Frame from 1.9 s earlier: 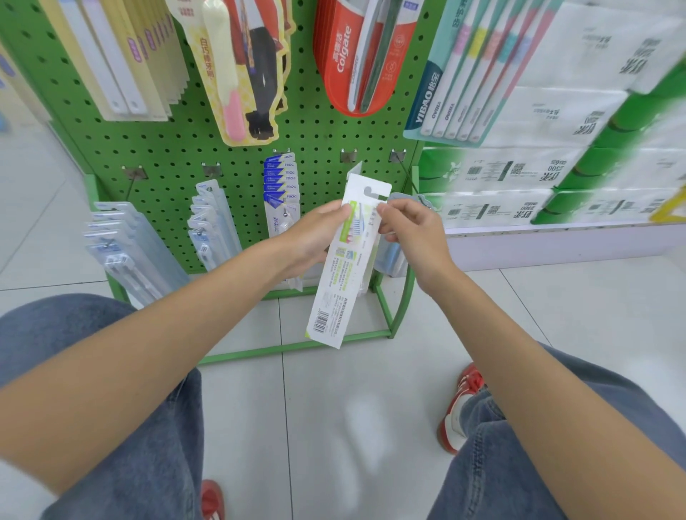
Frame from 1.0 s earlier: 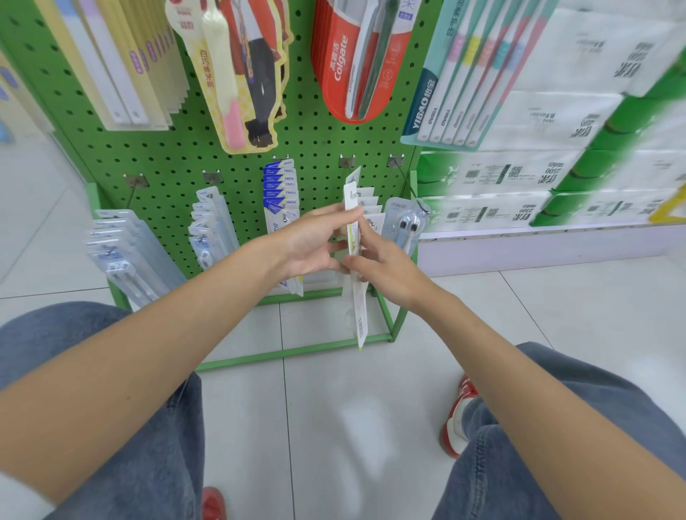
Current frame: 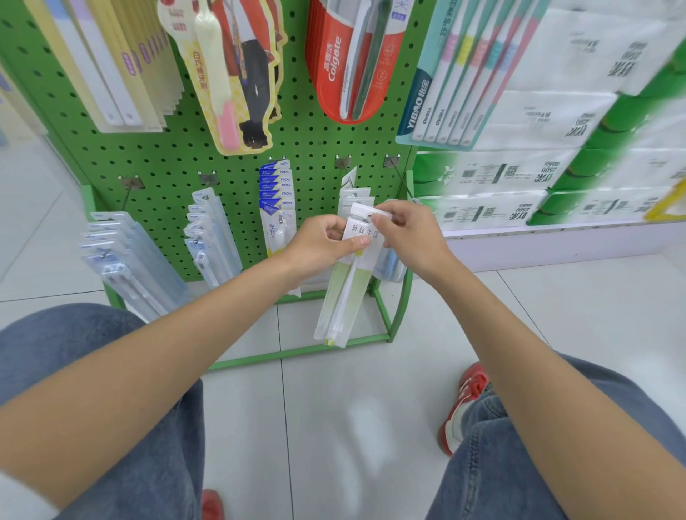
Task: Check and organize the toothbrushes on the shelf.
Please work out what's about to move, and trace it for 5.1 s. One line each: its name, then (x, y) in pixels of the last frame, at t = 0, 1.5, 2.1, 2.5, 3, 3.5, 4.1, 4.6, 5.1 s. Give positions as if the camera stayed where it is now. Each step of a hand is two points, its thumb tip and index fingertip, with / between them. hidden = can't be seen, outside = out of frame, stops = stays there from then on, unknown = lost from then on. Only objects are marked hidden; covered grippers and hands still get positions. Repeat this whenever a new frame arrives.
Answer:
yellow-headed toothbrush in white and green pack: (352, 276) (362, 188) (347, 183) (347, 179) (356, 184) (380, 221) (387, 252) (379, 273) (356, 275)
left hand: (369, 238)/(362, 234) (370, 223)/(347, 185) (369, 223)/(351, 193) (370, 223)/(354, 195) (366, 217)/(350, 197) (365, 215)/(349, 196) (364, 228)/(349, 203) (351, 238)/(342, 222) (363, 237)/(365, 237)
right hand: (376, 216)/(366, 218) (374, 179)/(369, 179) (360, 186)/(356, 184) (365, 175)/(365, 170) (375, 174)/(382, 176) (391, 183)/(383, 184) (403, 220)/(397, 226) (395, 236)/(383, 235) (359, 221)/(367, 231)

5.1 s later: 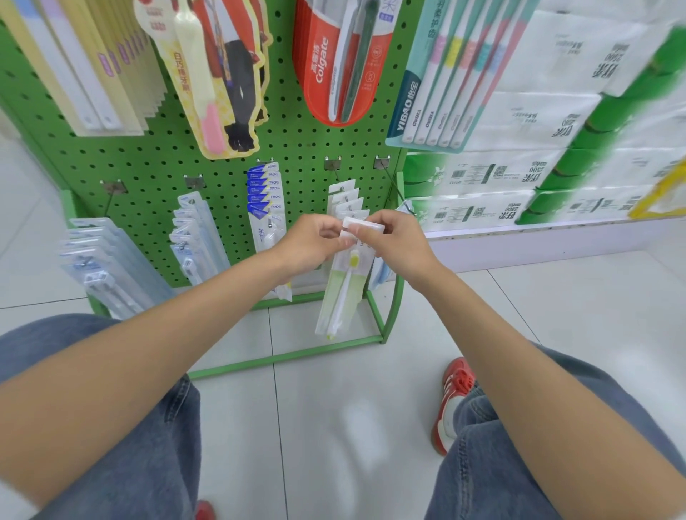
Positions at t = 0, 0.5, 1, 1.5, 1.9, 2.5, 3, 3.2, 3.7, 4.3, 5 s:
yellow-headed toothbrush in white and green pack: (347, 279) (340, 253) (337, 247) (330, 247) (325, 246) (337, 275) (342, 274) (351, 279) (349, 267) (386, 262) (376, 241)
left hand: (354, 240)/(357, 240) (325, 200)/(324, 197) (321, 185)/(327, 187) (335, 196)/(338, 182) (317, 183)/(329, 191) (342, 206)/(362, 216) (340, 207)/(356, 212) (350, 212)/(361, 207) (342, 215)/(341, 210) (347, 224)/(346, 213) (348, 231)/(349, 223)
right hand: (350, 225)/(359, 234) (356, 274)/(360, 280) (352, 325)/(356, 315) (323, 334)/(326, 270) (331, 312)/(337, 307) (370, 227)/(374, 228) (354, 234)/(356, 218) (337, 244)/(348, 237) (367, 240)/(352, 227) (407, 210)/(399, 217) (399, 189)/(396, 192)

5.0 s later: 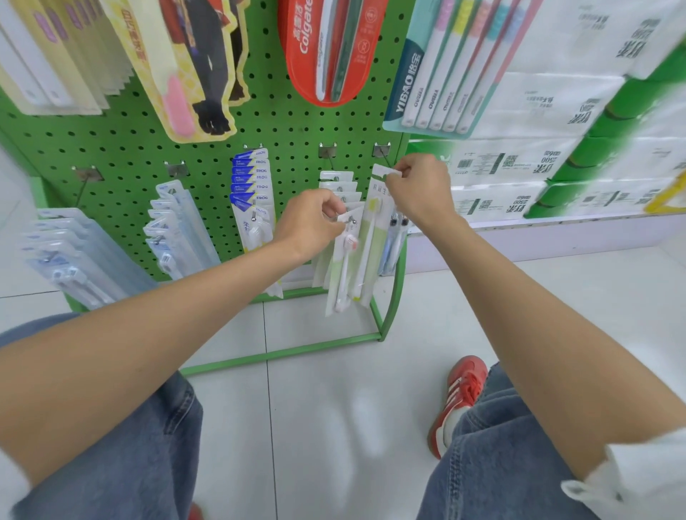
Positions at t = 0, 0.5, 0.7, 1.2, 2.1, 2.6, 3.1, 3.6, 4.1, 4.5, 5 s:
yellow-headed toothbrush in white and green pack: (372, 236) (363, 193) (355, 185) (357, 178) (331, 168) stops
pale blue twin toothbrush pack: (394, 241) (394, 241) (394, 241) (394, 241) (394, 241) (394, 241) (386, 239) (393, 239) (391, 261) (376, 274) (334, 289)
left hand: (341, 225)/(343, 216) (343, 218)/(341, 218) (342, 219)/(341, 216) (339, 191)/(342, 191) (338, 183)/(324, 168) (336, 185)/(327, 169) (386, 208)/(381, 190) (386, 212)/(386, 220) (391, 218)/(402, 218) (377, 213)/(380, 213) (331, 229)/(340, 237)
right hand: (399, 179)/(395, 183) (377, 154)/(372, 159) (365, 154)/(360, 152) (369, 141)/(364, 139) (350, 166)/(347, 172) (368, 161)/(354, 157) (423, 224)/(414, 221) (425, 235)/(418, 234) (431, 237)/(428, 236) (385, 237)/(397, 228) (363, 218)/(358, 230)

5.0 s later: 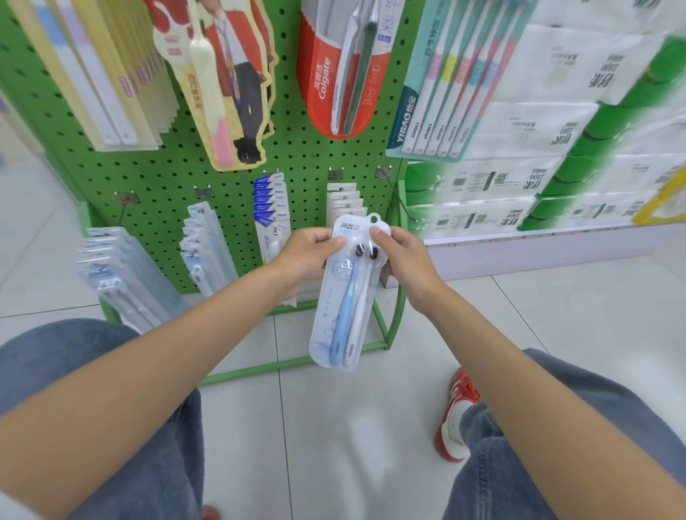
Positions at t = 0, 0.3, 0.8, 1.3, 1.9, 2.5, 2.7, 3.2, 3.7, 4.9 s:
pale blue twin toothbrush pack: (347, 293) (343, 287) (325, 261) (327, 257) (328, 243) (336, 259) (338, 274) (342, 286) (343, 280) (369, 282)
left hand: (343, 241)/(350, 248) (325, 232)/(333, 237) (305, 206)/(311, 216) (315, 196)/(314, 216) (329, 222)/(331, 208) (324, 214)/(336, 221) (331, 227)/(344, 236) (341, 234)/(353, 245) (330, 231)/(340, 242) (342, 238)/(343, 241)
right hand: (371, 231)/(366, 242) (344, 255)/(343, 253) (336, 335)/(335, 323) (339, 340)/(338, 329) (317, 327)/(338, 255) (333, 307)/(328, 292) (349, 275)/(343, 270) (380, 237)/(369, 251) (360, 265)/(371, 247) (371, 254)/(370, 249)

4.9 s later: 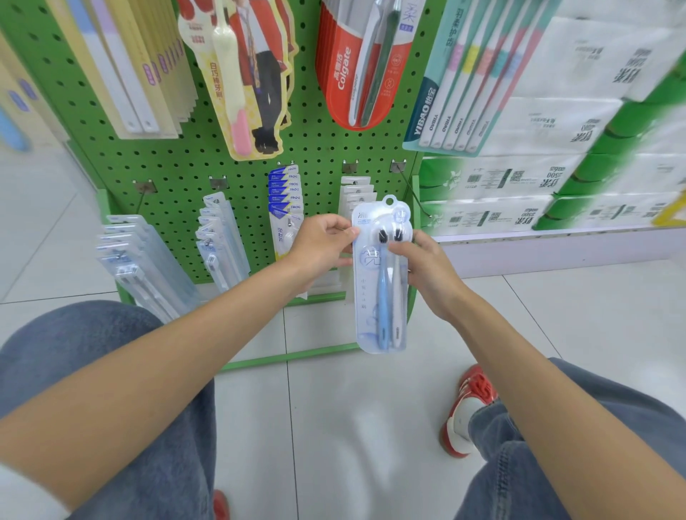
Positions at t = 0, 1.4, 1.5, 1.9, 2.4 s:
pale blue twin toothbrush pack: (382, 276) (412, 256) (409, 251) (404, 241) (405, 237)
left hand: (356, 231)/(357, 234) (394, 262)/(397, 218) (391, 260)/(394, 217) (391, 256)/(392, 210) (394, 260)/(401, 217)
right hand: (385, 248)/(384, 242) (418, 232)/(424, 230) (417, 231)/(425, 232) (413, 226)/(418, 219) (415, 231)/(429, 225)

